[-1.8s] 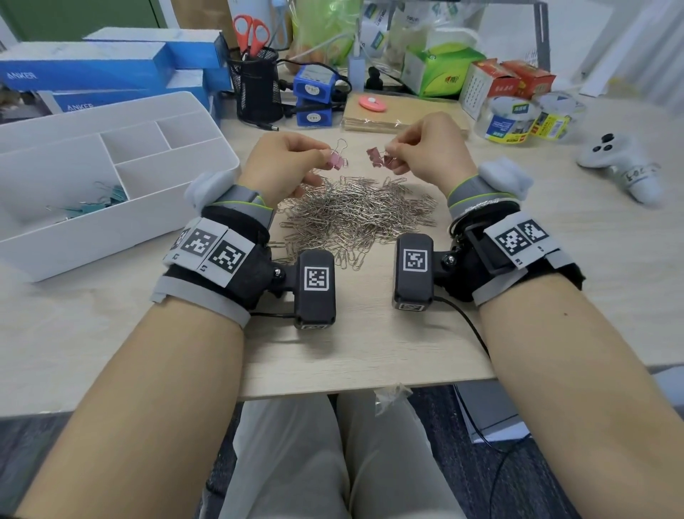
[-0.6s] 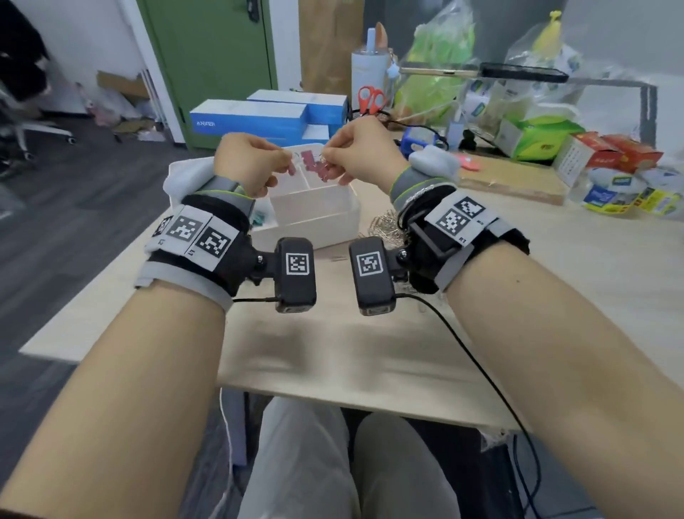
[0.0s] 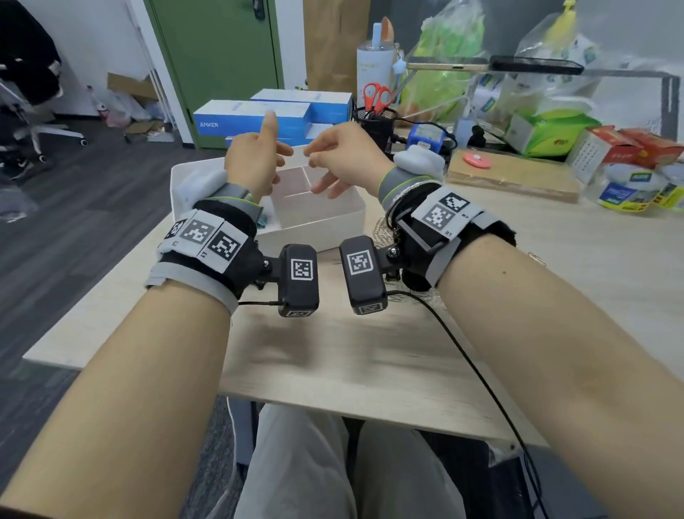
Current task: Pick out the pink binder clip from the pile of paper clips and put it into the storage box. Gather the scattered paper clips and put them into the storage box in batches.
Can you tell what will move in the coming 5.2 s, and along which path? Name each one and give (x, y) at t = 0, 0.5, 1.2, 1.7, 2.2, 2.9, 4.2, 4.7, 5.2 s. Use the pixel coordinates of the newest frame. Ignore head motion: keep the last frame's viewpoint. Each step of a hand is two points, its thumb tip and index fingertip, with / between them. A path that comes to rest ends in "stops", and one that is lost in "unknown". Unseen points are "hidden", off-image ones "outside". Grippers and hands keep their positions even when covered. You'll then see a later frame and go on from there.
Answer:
bunch of silver paper clips: (462, 263) (462, 263) (462, 263) (462, 263) (462, 263) (467, 262) (469, 279) (460, 285) (452, 284)
left hand: (268, 112)/(293, 153) (325, 147)/(327, 135) (391, 204)/(386, 216) (398, 259)/(370, 275) (425, 241)/(389, 223) (443, 239)/(417, 224) (463, 234)/(455, 224) (445, 249)/(408, 250) (397, 249)/(394, 232)
right hand: (317, 160)/(305, 157) (384, 167)/(372, 168) (447, 207)/(436, 204) (491, 235)/(480, 233) (514, 235)/(515, 212) (464, 223)/(483, 210) (476, 240)/(492, 229) (469, 253)/(494, 238) (464, 286)/(492, 242)

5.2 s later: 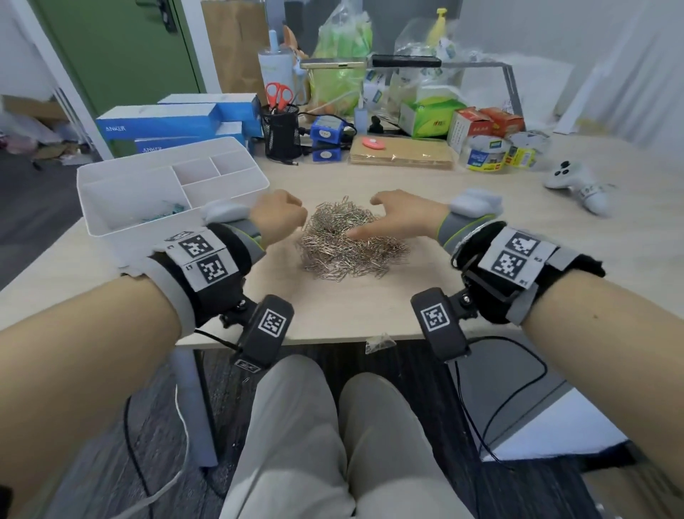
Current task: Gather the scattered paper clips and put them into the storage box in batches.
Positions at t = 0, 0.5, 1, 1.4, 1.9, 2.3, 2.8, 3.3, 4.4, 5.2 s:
white storage box: (171, 195) (176, 189) (214, 182) stops
bunch of silver paper clips: (344, 238) (337, 237) (337, 234) (344, 227) (343, 222) (340, 215) (287, 156) (276, 181) hidden hidden
left hand: (297, 216)/(296, 205) (256, 203)/(245, 195) (325, 226)/(301, 190) (345, 258)/(332, 223) (340, 237)/(333, 222) (340, 224)/(330, 216) (286, 163)/(279, 158) (271, 179)/(273, 175) (341, 250)/(327, 208) (342, 232)/(335, 213)
right hand: (348, 234)/(374, 202) (349, 271)/(375, 237) (352, 262)/(356, 213) (348, 251)/(352, 221) (351, 237)/(353, 223) (346, 226)/(350, 220) (292, 164)/(297, 161) (282, 178)/(276, 174) (345, 254)/(346, 215) (346, 236)/(341, 217)

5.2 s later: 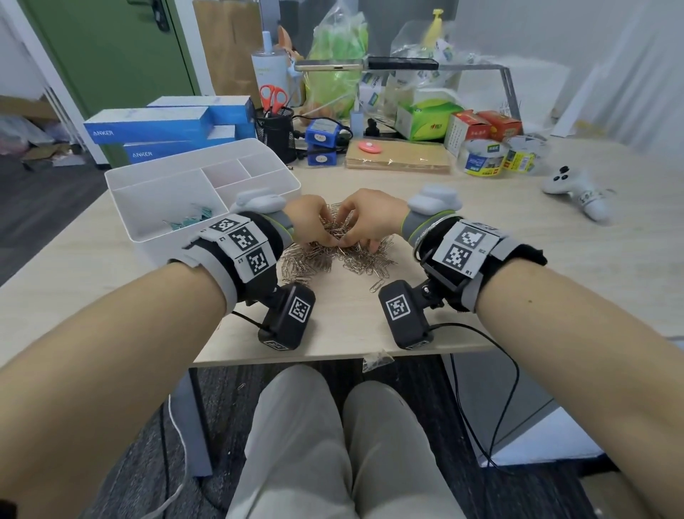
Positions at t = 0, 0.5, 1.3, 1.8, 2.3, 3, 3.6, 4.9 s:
bunch of silver paper clips: (337, 226) (334, 223) (273, 160) (271, 185) hidden hidden hidden hidden
bunch of silver paper clips: hidden hidden hidden hidden (339, 236) (338, 240) (341, 231) (287, 161)
left hand: (338, 240)/(330, 220) (334, 232)/(327, 221) (272, 172)/(266, 163) (262, 191)/(267, 180) (315, 205)/(322, 186) (322, 272)/(318, 227) (335, 250)/(329, 230) (278, 173)/(275, 176)
right hand: (342, 245)/(337, 225) (338, 232)/(340, 213) (276, 174)/(275, 167) (280, 183)/(270, 177) (352, 205)/(348, 198) (343, 263)/(354, 219) (343, 253)/(343, 226) (290, 172)/(293, 168)

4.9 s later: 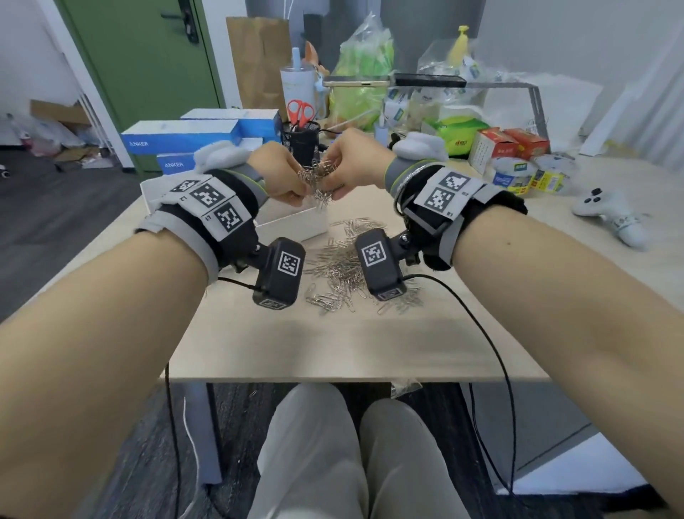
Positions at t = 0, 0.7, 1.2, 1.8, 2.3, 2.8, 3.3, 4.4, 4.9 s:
bunch of silver paper clips: (316, 178) (301, 204) hidden hidden hidden hidden hidden hidden hidden
bunch of silver paper clips: hidden hidden (359, 258) (362, 273) (368, 271) (364, 271) (372, 263) (346, 213) (299, 177)
left hand: (307, 189)/(305, 192) (302, 194)/(293, 194) (337, 224)/(338, 222) (333, 258)/(333, 253) (360, 272)/(348, 259) (322, 313)/(313, 266) (370, 287)/(361, 260) (338, 231)/(340, 218) (290, 192)/(294, 190)
right hand: (320, 189)/(323, 185) (312, 192)/(300, 187) (370, 214)/(369, 206) (360, 259)/(346, 248) (374, 261)/(381, 244) (393, 308)/(419, 283) (376, 287)/(376, 255) (348, 234)/(349, 222) (308, 197)/(303, 188)

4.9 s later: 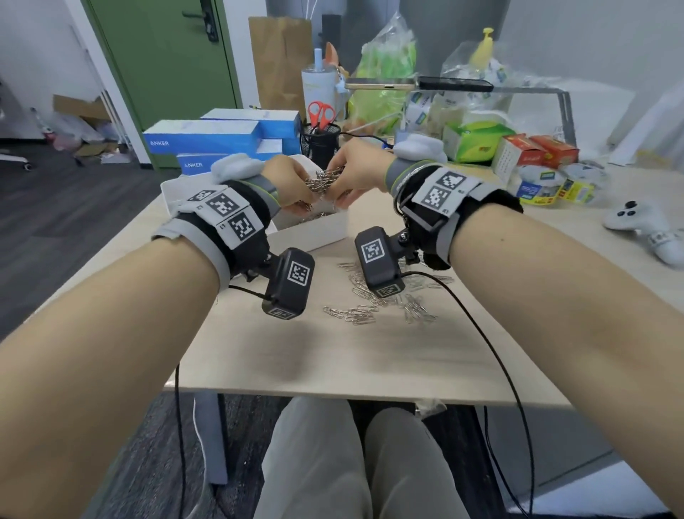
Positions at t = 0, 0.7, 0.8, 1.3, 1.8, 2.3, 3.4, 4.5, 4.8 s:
bunch of silver paper clips: (322, 182) (307, 217) (307, 217) hidden hidden hidden hidden hidden hidden
bunch of silver paper clips: hidden hidden hidden (379, 272) (396, 283) (383, 287) (393, 279) (391, 267) (392, 265)
left hand: (312, 197)/(315, 196) (308, 194)/(314, 190) (309, 192)/(316, 189) (352, 229)/(357, 235) (398, 248)/(375, 256) (367, 253)/(340, 261) (393, 241)/(373, 247) (388, 299)/(378, 263) (386, 281)/(384, 274)
right hand: (330, 202)/(325, 193) (330, 204)/(319, 198) (333, 197)/(319, 194) (371, 235)/(374, 233) (429, 238)/(423, 234) (397, 280)/(400, 259) (388, 316)/(414, 247) (388, 292)/(393, 254) (393, 282)/(392, 266)

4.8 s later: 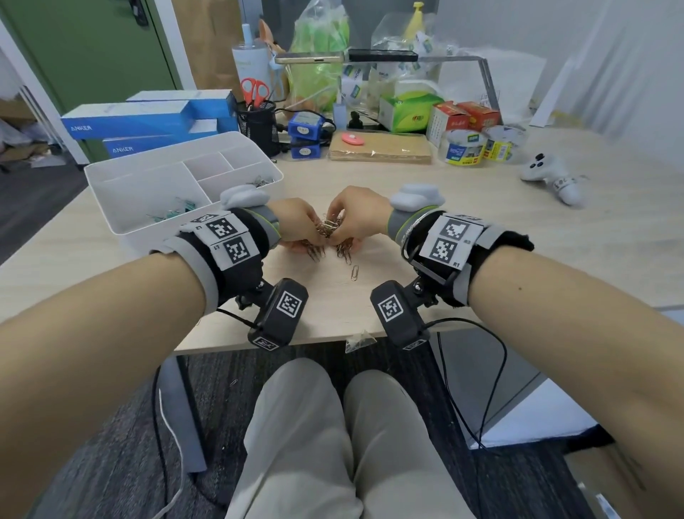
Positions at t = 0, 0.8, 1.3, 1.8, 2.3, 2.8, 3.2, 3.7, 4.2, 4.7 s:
bunch of silver paper clips: (328, 228) (263, 161) (242, 169) (228, 186) (257, 182) hidden hidden hidden hidden hidden
small bunch of silver paper clips: hidden (289, 224) (289, 224) (289, 224) (289, 224) (308, 250) (329, 241) (336, 257) (335, 257) (333, 249)
left hand: (323, 243)/(321, 237) (263, 179)/(257, 174) (240, 176)/(234, 171) (219, 182)/(225, 179) (243, 199)/(243, 207) (283, 240)/(278, 244) (304, 231)/(289, 226) (334, 232)/(320, 209) (307, 259)/(310, 258) (328, 270)/(297, 238)
right hand: (329, 243)/(328, 229) (267, 177)/(269, 163) (239, 175)/(243, 164) (242, 181)/(224, 172) (292, 161)/(278, 161) (309, 240)/(301, 240) (357, 226)/(354, 214) (335, 257)/(327, 232) (340, 266)/(360, 261) (338, 270)/(360, 232)

